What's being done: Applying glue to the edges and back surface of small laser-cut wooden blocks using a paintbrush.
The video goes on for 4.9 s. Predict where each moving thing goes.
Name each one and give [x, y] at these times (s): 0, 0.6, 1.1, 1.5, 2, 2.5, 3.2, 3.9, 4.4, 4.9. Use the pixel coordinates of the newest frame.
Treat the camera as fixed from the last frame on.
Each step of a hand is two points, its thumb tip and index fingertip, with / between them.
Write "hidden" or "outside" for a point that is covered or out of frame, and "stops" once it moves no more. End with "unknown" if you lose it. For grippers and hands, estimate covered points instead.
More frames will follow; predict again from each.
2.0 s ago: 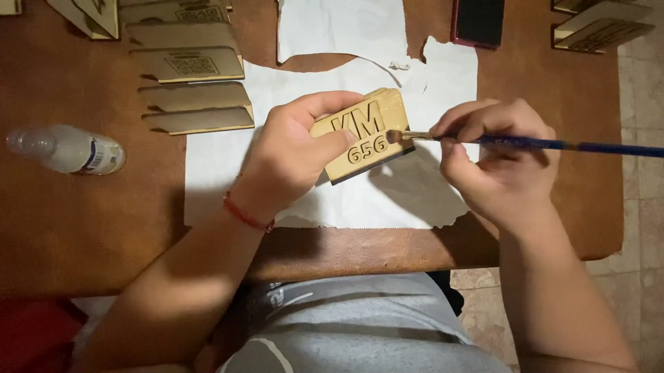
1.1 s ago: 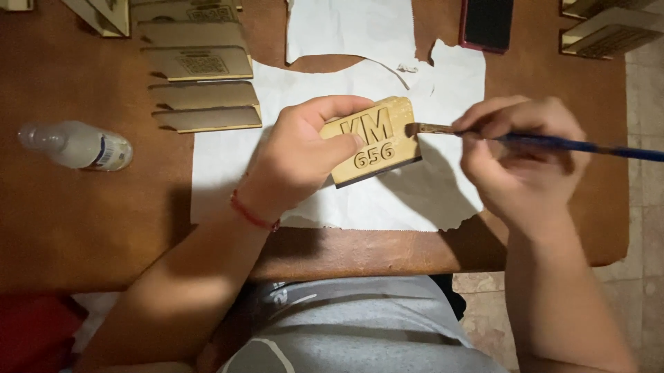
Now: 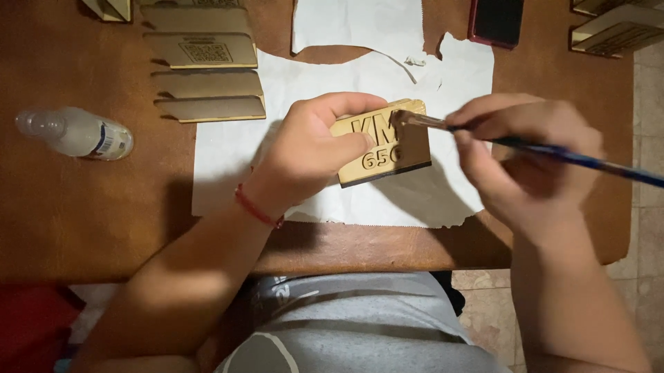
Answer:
wooden holder marked KM 656: [384, 141] [380, 139] [380, 142] [378, 82] [374, 79] [372, 79] [370, 58] [393, 103] [393, 103] [389, 94]
blue paintbrush: [539, 149] [512, 180] [525, 168] [527, 164] [459, 151] [478, 110] [512, 112] [525, 176] [454, 207] [458, 203]
left hand: [366, 137]/[387, 109] [360, 138]/[384, 108] [359, 138]/[383, 109] [357, 128]/[394, 122] [377, 149]/[401, 104] [379, 151]/[396, 104] [350, 117]/[389, 84] [357, 97]/[371, 63] [351, 101]/[377, 72] [357, 104]/[365, 83]
right hand: [456, 134]/[484, 131] [425, 158]/[445, 159] [446, 165]/[459, 157] [462, 151]/[468, 154] [415, 145]/[421, 142] [419, 120]/[433, 128] [502, 99]/[497, 112] [474, 156]/[499, 153] [407, 176]/[418, 180] [412, 179]/[418, 180]

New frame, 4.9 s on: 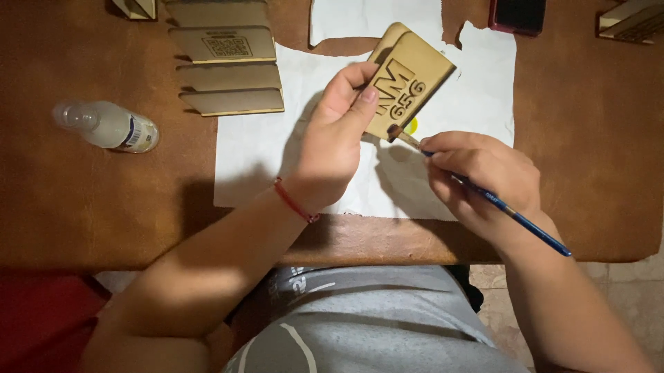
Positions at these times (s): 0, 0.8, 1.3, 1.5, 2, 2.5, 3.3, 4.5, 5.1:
wooden holder marked KM 656: [407, 81] [397, 79] [392, 80] [400, 82] [404, 80] [405, 84] [400, 90] [402, 91] [396, 90]
blue paintbrush: [478, 190] [490, 195] [494, 195] [507, 194] [538, 185] [512, 199] [482, 216] [515, 205] [498, 213]
left hand: [374, 91]/[382, 71] [368, 93]/[390, 65] [374, 103]/[386, 63] [387, 114]/[391, 57] [389, 118]/[396, 67] [391, 111]/[396, 64] [385, 106]/[390, 78] [389, 108]/[389, 74] [384, 108]/[385, 68]
right hand: [430, 167]/[436, 167] [439, 156]/[452, 161] [447, 156]/[462, 161] [457, 152]/[467, 157] [473, 151]/[486, 161] [454, 157]/[458, 164] [423, 182]/[435, 185] [450, 168]/[460, 180] [463, 172]/[471, 180]

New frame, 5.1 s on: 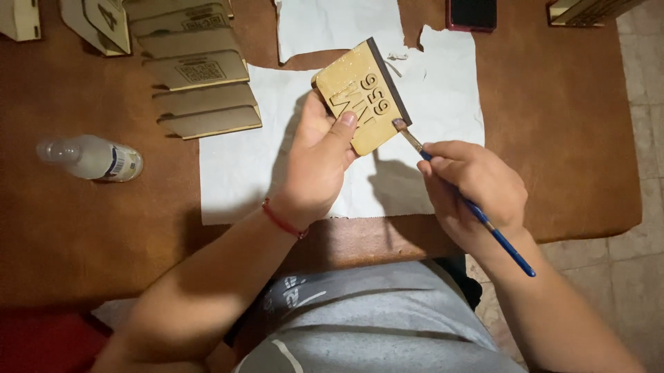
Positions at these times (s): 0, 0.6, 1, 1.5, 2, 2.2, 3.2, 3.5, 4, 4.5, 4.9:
wooden holder marked KM 656: [360, 96] [375, 109] [377, 111] [381, 119] [380, 122] [385, 129] [390, 137] [391, 134] [392, 140] [392, 145] [393, 148]
blue paintbrush: [464, 199] [503, 179] [476, 179] [497, 168] [488, 170] [497, 176] [558, 57] [567, 55] [552, 57] [543, 38] [537, 44]
left hand: [351, 113]/[348, 77] [366, 120]/[369, 88] [368, 123]/[374, 89] [369, 125]/[375, 96] [367, 126]/[375, 100] [371, 134]/[381, 110] [376, 140]/[394, 126] [374, 135]/[395, 123] [377, 139]/[397, 128] [375, 142]/[395, 130] [378, 145]/[396, 129]
right hand: [428, 164]/[435, 170] [442, 141]/[456, 149] [429, 142]/[439, 146] [431, 144]/[443, 150] [428, 150]/[449, 154] [441, 182]/[447, 175] [465, 92]/[473, 91] [484, 77]/[502, 81] [455, 95]/[468, 92] [460, 59]/[473, 62] [455, 78]/[479, 73]

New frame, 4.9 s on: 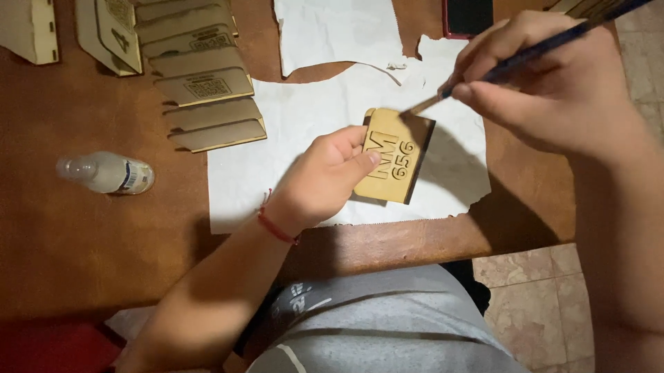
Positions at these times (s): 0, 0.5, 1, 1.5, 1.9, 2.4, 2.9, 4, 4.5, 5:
wooden holder marked KM 656: [393, 156] [396, 159] [398, 166] [395, 164] [392, 156] [374, 132] [378, 132] [371, 120] stops
blue paintbrush: [527, 55] [496, 59] [515, 64] [515, 86] [547, 105] [525, 191] [469, 195] [478, 231] [466, 222] [495, 228]
left hand: [378, 154]/[396, 138] [382, 159]/[401, 153] [379, 162]/[394, 169] [382, 159]/[386, 169] [375, 152]/[395, 144] [362, 134]/[377, 117] [368, 135]/[382, 109] [358, 129]/[372, 109] [361, 131]/[376, 108] [358, 130]/[368, 111]
right hand: [449, 88]/[473, 83] [431, 97]/[446, 89] [425, 106]/[444, 97] [423, 128]/[433, 124] [486, 125]/[502, 120] [499, 188]/[505, 190] [410, 179]/[420, 177] [416, 202]/[421, 200] [405, 203]/[411, 198] [431, 201]/[435, 199]

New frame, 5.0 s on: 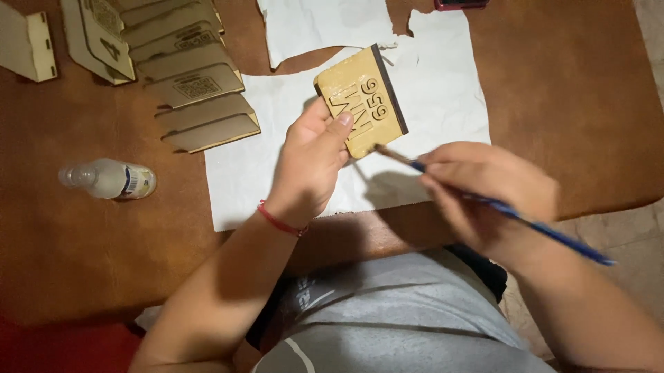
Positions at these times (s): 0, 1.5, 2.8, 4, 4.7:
wooden holder marked KM 656: [361, 100] [343, 64] [341, 65] [354, 89] [351, 92]
blue paintbrush: [491, 202] [444, 113] [464, 102] [498, 171] [454, 153]
left hand: [347, 114]/[357, 94] [338, 91]/[339, 67] [333, 88]/[331, 60] [339, 103]/[350, 79] [341, 106]/[352, 84]
right hand: [423, 180]/[427, 177] [403, 119]/[406, 117] [426, 107]/[432, 106] [453, 142]/[450, 146] [415, 123]/[409, 121]

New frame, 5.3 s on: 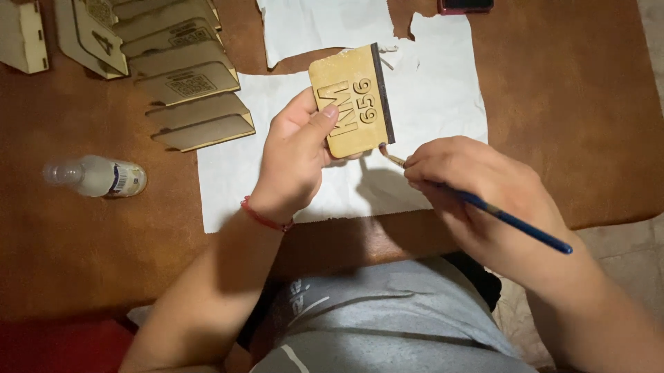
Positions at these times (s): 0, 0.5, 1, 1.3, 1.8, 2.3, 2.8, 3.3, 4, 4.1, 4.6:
wooden holder marked KM 656: [352, 102] [368, 120] [363, 118] [364, 120] [369, 125] [373, 130] [371, 131] [374, 134] [339, 63] [352, 68] [369, 80]
blue paintbrush: [474, 201] [511, 94] [504, 138] [508, 69] [527, 69] [528, 44] [507, 39] [497, 51] [481, 141] [461, 141] [452, 125]
left hand: [335, 107]/[351, 85] [352, 124]/[369, 103] [350, 122]/[367, 102] [351, 125]/[367, 104] [353, 125]/[371, 106] [356, 128]/[377, 112] [356, 129]/[376, 116] [358, 131]/[378, 125] [338, 119]/[317, 47] [344, 119]/[317, 41] [360, 128]/[335, 51]
right hand: [422, 182]/[411, 178] [435, 74]/[435, 77] [423, 124]/[432, 116] [419, 66]/[440, 63] [429, 85]/[440, 77] [439, 64]/[454, 62] [466, 37]/[457, 55] [433, 58]/[446, 67] [434, 140]/[426, 140] [424, 141]/[416, 139] [413, 133]/[413, 129]

